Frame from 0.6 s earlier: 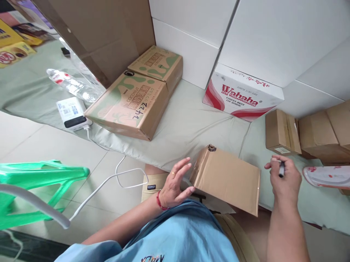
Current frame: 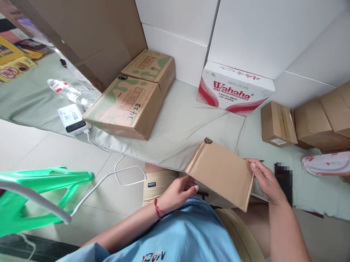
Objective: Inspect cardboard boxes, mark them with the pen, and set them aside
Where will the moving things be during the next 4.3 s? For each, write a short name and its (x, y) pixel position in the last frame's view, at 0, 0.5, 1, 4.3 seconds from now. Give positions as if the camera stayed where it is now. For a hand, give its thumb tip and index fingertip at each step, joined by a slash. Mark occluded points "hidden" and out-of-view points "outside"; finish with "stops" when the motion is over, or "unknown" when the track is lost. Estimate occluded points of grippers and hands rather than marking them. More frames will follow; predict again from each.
plain brown cardboard box: (220, 175) (207, 171) (188, 115) (161, 51)
plain brown cardboard box: (338, 113) (338, 113) hidden (259, 143)
left hand: (199, 185)/(200, 186) (192, 179)/(192, 161) (152, 152)/(154, 147) (185, 148)/(180, 148)
right hand: (250, 163)/(242, 163) (239, 181)/(225, 171) (204, 131)/(200, 124) (272, 159)/(284, 129)

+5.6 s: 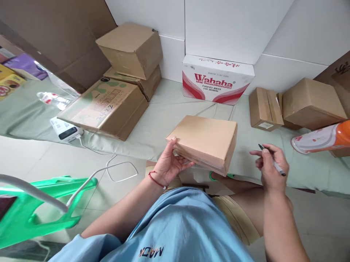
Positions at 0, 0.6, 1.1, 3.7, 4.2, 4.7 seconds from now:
plain brown cardboard box: (205, 143) (210, 148) (218, 148) (213, 136) (221, 128) (221, 132)
black and clear pen: hidden (278, 179) (267, 176) (243, 144) (301, 177) (278, 158)
left hand: (178, 137)/(182, 142) (177, 141)/(185, 145) (204, 175)/(180, 126) (206, 167)/(224, 161) (217, 155)/(237, 150) (219, 160)/(232, 158)

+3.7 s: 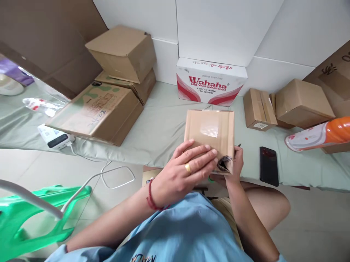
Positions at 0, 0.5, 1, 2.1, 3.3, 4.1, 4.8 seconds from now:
plain brown cardboard box: (209, 140) (217, 132) (217, 135) (217, 138) (211, 128) (216, 131) (217, 105)
black and clear pen: (238, 147) (294, 182) (271, 165) (268, 166) (238, 164) (236, 155) (236, 155)
left hand: (203, 172)/(221, 165) (214, 159)/(234, 153) (216, 163)/(229, 161) (218, 167)/(230, 165) (212, 154)/(215, 125) (206, 157)/(219, 112) (213, 128)/(221, 102)
right hand: (226, 147)/(231, 149) (280, 168)/(272, 165) (247, 162)/(244, 157) (249, 160)/(249, 157) (235, 156)/(239, 161) (259, 169)/(277, 169) (258, 171)/(274, 173)

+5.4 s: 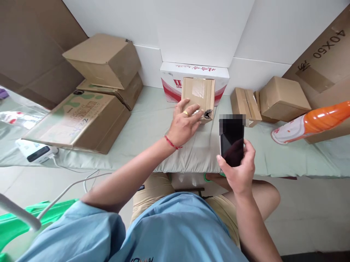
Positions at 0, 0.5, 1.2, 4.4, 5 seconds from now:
plain brown cardboard box: (198, 98) (202, 95) (197, 98) (80, 96) (80, 96)
black smartphone: (232, 141) (217, 137) (227, 139) hidden (256, 150)
left hand: (199, 120)/(204, 113) (203, 121)/(209, 118) (197, 122)/(203, 114) (140, 88)/(133, 77) (183, 123)/(180, 116)
right hand: (217, 155)/(241, 140) (207, 145)/(232, 131) (212, 148)/(239, 136) unknown

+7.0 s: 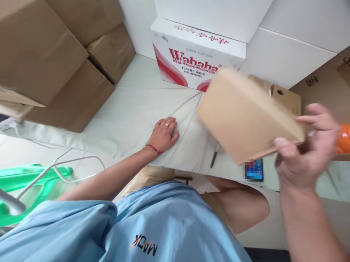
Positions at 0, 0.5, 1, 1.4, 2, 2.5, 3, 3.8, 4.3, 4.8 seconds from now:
plain brown cardboard box: (247, 116) (201, 136) (215, 142) (189, 139) (173, 153) (172, 176) (197, 169) (180, 155) (183, 155) (174, 124)
left hand: (177, 132)/(179, 124) (169, 140)/(175, 129) (155, 161)/(168, 148) (148, 146)/(157, 132) (137, 138)/(154, 138) (127, 168)/(149, 152) (154, 183)/(157, 161) (147, 145)/(157, 138) (164, 144)/(162, 129) (143, 155)/(139, 110)
right hand: (259, 142)/(277, 124) (216, 162)/(243, 131) (245, 161)/(249, 153) (204, 161)/(229, 137) (205, 171)/(233, 148) (218, 185)/(214, 162) unknown

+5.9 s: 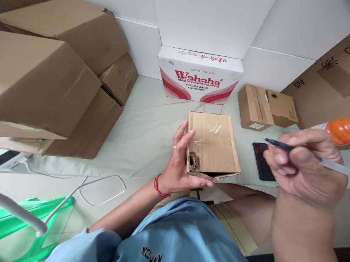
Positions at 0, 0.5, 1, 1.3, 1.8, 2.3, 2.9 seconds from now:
black and clear pen: (306, 154) (234, 144) (236, 142) (238, 143) (233, 148) (290, 131) (237, 162)
left hand: (213, 191)/(195, 133) (209, 182)/(199, 138) (208, 181)/(198, 138) (208, 181)/(198, 138) (208, 181)/(198, 139) (208, 180)/(198, 138) (199, 174)/(181, 134)
right hand: (287, 150)/(292, 147) (204, 147)/(200, 152) (207, 149)/(204, 155) (209, 154)/(209, 163) (201, 153)/(197, 160) (268, 127)/(261, 131) (255, 163)/(278, 161)

